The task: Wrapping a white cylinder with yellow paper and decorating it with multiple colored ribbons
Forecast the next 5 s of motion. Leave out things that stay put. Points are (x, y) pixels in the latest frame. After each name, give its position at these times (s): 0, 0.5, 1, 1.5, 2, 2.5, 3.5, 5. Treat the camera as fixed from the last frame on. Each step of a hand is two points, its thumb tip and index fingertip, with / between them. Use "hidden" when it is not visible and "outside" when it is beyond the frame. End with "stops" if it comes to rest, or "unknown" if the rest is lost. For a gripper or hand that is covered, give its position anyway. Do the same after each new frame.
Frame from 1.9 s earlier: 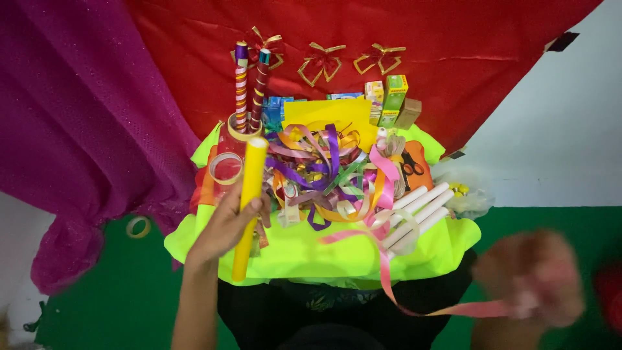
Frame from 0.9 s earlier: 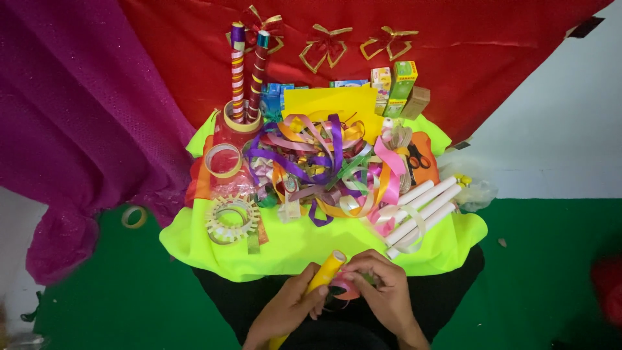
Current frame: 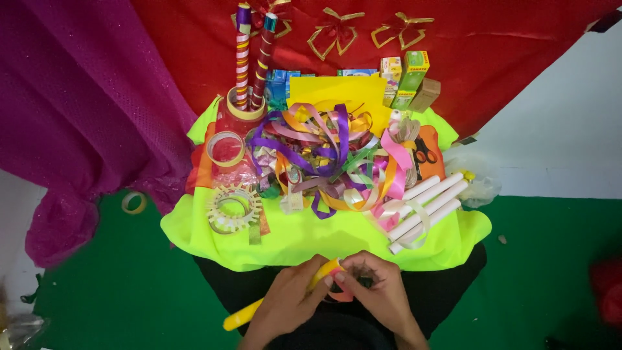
yellow paper-wrapped tube: (284, 296) (278, 296) (278, 298) (278, 293) (280, 292) (277, 292) (230, 310) (248, 302)
pink ribbon strip: (340, 290) (341, 291) (342, 292) (341, 293) (345, 293) (340, 293) (301, 287) (320, 287)
left hand: (334, 275)/(328, 281) (337, 278)/(325, 279) (341, 282)/(323, 285) (341, 279)/(327, 280) (344, 279)/(327, 282) (340, 277)/(324, 280) (283, 276)/(281, 265) (315, 272)/(297, 275)
right hand: (337, 273)/(338, 270) (344, 273)/(342, 273) (345, 274)/(344, 277) (346, 275)/(346, 276) (350, 274)/(350, 275) (344, 273)/(344, 275) (241, 214)/(240, 211) (314, 266)/(315, 264)

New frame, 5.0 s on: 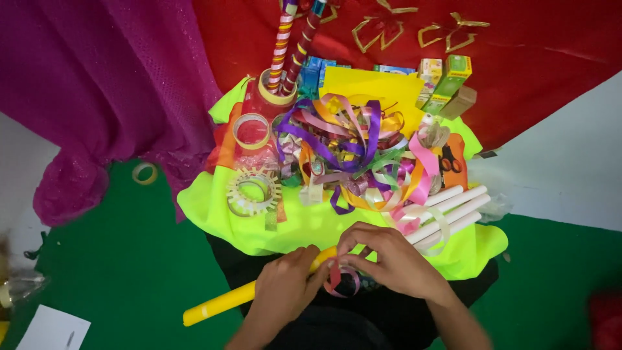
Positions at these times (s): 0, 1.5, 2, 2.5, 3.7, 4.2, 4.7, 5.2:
yellow paper-wrapped tube: (262, 287) (269, 284) (275, 278) (280, 279) (283, 282) (282, 283) (282, 278) (286, 274)
pink ribbon strip: (336, 281) (345, 283) (346, 280) (350, 281) (350, 285) stops
left hand: (333, 265)/(314, 266) (343, 261)/(324, 263) (342, 259)/(326, 256) (346, 261)/(329, 254) (347, 264)/(330, 258) (347, 264)/(329, 260) (349, 262)/(330, 259) (348, 258)/(332, 252)
right hand: (338, 260)/(338, 258) (342, 252)/(344, 248) (353, 245)/(350, 241) (353, 257)/(349, 255) (351, 264)/(349, 253) (352, 264)/(348, 255) (349, 256)/(360, 263) (349, 244)/(363, 261)

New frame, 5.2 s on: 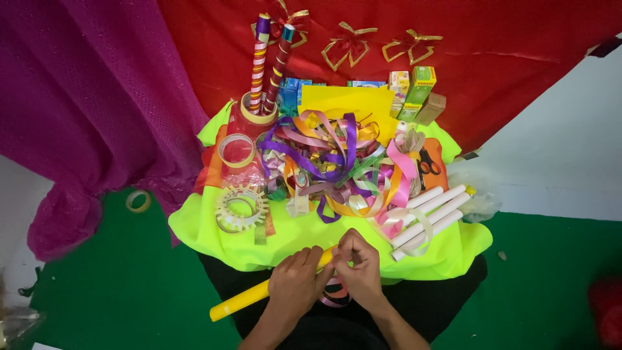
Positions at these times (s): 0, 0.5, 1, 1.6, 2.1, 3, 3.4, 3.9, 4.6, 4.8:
yellow paper-wrapped tube: (275, 284) (281, 283) (284, 283) (287, 294) (288, 295) (285, 294) (287, 295) (289, 294) (295, 294) (301, 296)
left hand: (335, 263)/(319, 259) (342, 265)/(325, 262) (341, 265)/(325, 261) (340, 270)/(330, 262) (343, 270)/(332, 262) (343, 269)/(331, 265) (340, 270)/(332, 261) (342, 273)/(334, 263) (340, 271)/(332, 258) (339, 266)/(336, 260)
right hand: (333, 248)/(346, 263) (340, 258)/(347, 265) (341, 253)/(355, 265) (340, 260)/(345, 267) (342, 256)/(352, 268) (339, 258)/(347, 268) (337, 251)/(352, 267) (345, 263)/(350, 271) (340, 263)/(344, 257) (337, 271)/(342, 257)

